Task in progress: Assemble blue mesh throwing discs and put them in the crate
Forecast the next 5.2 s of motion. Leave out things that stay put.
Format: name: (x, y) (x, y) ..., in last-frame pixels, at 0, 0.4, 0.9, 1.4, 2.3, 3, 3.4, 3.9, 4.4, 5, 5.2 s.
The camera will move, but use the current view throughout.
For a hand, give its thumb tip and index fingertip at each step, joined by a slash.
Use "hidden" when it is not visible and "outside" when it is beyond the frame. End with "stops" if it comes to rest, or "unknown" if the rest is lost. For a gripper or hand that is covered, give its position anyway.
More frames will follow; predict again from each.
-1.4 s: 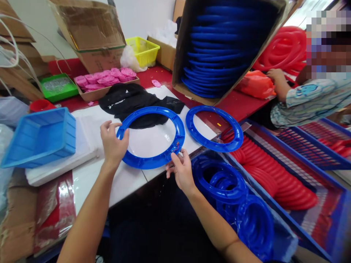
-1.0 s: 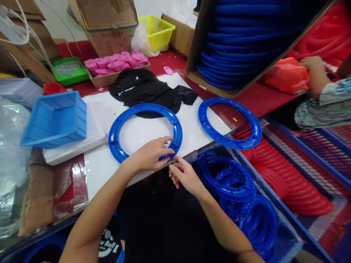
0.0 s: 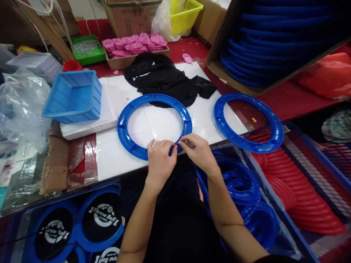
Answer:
blue plastic ring: (155, 127) (155, 127) (155, 127) (155, 127) (155, 133) (155, 135) (155, 135) (155, 136) (154, 138) stops
left hand: (175, 146)/(177, 148) (174, 144)/(175, 146) (175, 142)/(176, 144) (174, 142)/(176, 145) (167, 155)/(169, 158) (172, 155)/(175, 154) (170, 155)/(175, 154) (174, 155)/(175, 156) (171, 159)/(175, 161) (175, 161)/(178, 158) (174, 160)/(176, 161)
right hand: (179, 142)/(179, 144) (179, 141)/(179, 144) (180, 141)/(182, 148) (180, 140)/(186, 146) (180, 148)/(181, 151) (184, 153)/(181, 154) (182, 146)/(183, 149) (182, 152)/(181, 151) (184, 149)/(184, 150) (182, 156)/(179, 153) (182, 157)/(180, 152)

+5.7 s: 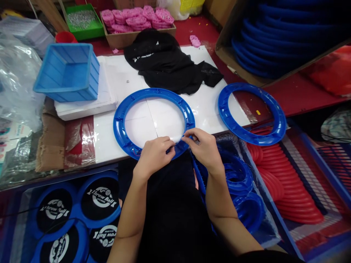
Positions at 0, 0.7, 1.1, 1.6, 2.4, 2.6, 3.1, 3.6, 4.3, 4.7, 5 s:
right hand: (183, 137)/(184, 138) (183, 143)/(181, 144) (188, 138)/(187, 140) (186, 138)/(187, 139) (186, 139)/(188, 144) (185, 138)/(188, 142) (186, 139)/(187, 146) (185, 138)/(190, 145) (185, 138)/(190, 144) (185, 138)/(189, 146) (185, 138)/(191, 143)

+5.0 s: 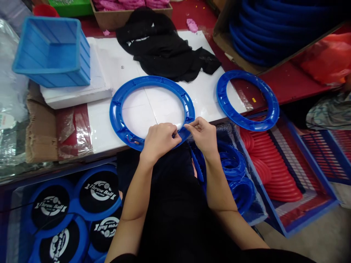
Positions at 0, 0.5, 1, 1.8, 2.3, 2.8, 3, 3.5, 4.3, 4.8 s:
right hand: (185, 125)/(191, 130) (186, 125)/(190, 133) (184, 125)/(192, 131) (185, 126)/(191, 133) (185, 133)/(188, 137) (189, 128)/(190, 131) (189, 127)/(190, 130) (189, 126)/(189, 129) (187, 133)/(186, 135) (189, 130)/(189, 132)

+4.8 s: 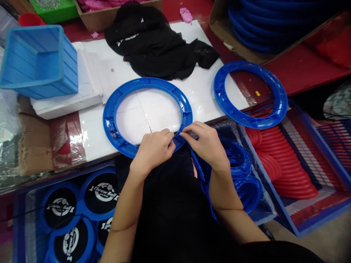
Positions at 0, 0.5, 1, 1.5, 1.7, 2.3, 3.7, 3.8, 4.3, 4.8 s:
left hand: (170, 140)/(170, 143) (171, 141)/(170, 145) (176, 138)/(173, 138) (177, 137)/(175, 139) (178, 136)/(175, 140) (178, 134)/(177, 133) (171, 141)/(169, 145) (171, 141)/(169, 145) (178, 134)/(176, 135) (177, 135)/(176, 139)
right hand: (182, 133)/(182, 136) (182, 130)/(182, 130) (182, 132)/(181, 132) (189, 129)/(187, 131) (186, 124)/(184, 126) (186, 129)/(183, 131) (183, 131)/(185, 131) (183, 132)/(186, 132) (184, 132)/(186, 133) (188, 126)/(188, 128)

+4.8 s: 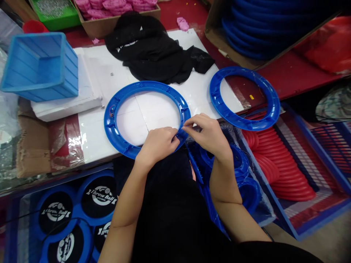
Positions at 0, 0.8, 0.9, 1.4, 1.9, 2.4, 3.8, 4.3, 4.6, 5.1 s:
left hand: (175, 137)/(174, 141) (175, 137)/(173, 143) (175, 137)/(173, 143) (174, 139)/(178, 135) (175, 141)/(179, 136) (169, 143)/(173, 139) (174, 132)/(174, 134) (170, 135)/(171, 140) (170, 136)/(170, 141) (175, 131)/(174, 131)
right hand: (185, 128)/(185, 130) (182, 127)/(185, 130) (183, 128)/(186, 131) (189, 127)/(185, 133) (188, 128)/(183, 133) (183, 121)/(186, 120) (179, 133)/(183, 137) (180, 123)/(181, 126) (181, 126)/(181, 128) (180, 128)/(180, 131)

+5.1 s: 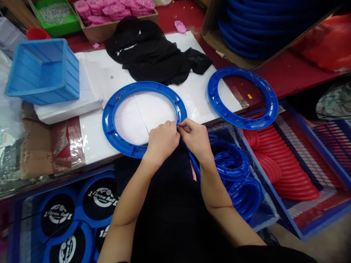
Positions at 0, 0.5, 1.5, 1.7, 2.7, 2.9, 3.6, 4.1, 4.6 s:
left hand: (174, 131)/(173, 131) (169, 136)/(169, 139) (175, 130)/(174, 130) (172, 132)/(172, 134) (172, 134)/(172, 135) (169, 136)/(169, 140) (167, 138)/(165, 143) (172, 134)/(171, 135) (170, 134)/(170, 138)
right hand: (179, 128)/(180, 131) (179, 124)/(180, 127) (180, 131)/(179, 135) (185, 125)/(184, 127) (179, 135)/(175, 139) (181, 129)/(179, 132) (179, 127)/(178, 132) (180, 134)/(176, 138) (179, 122)/(180, 126)

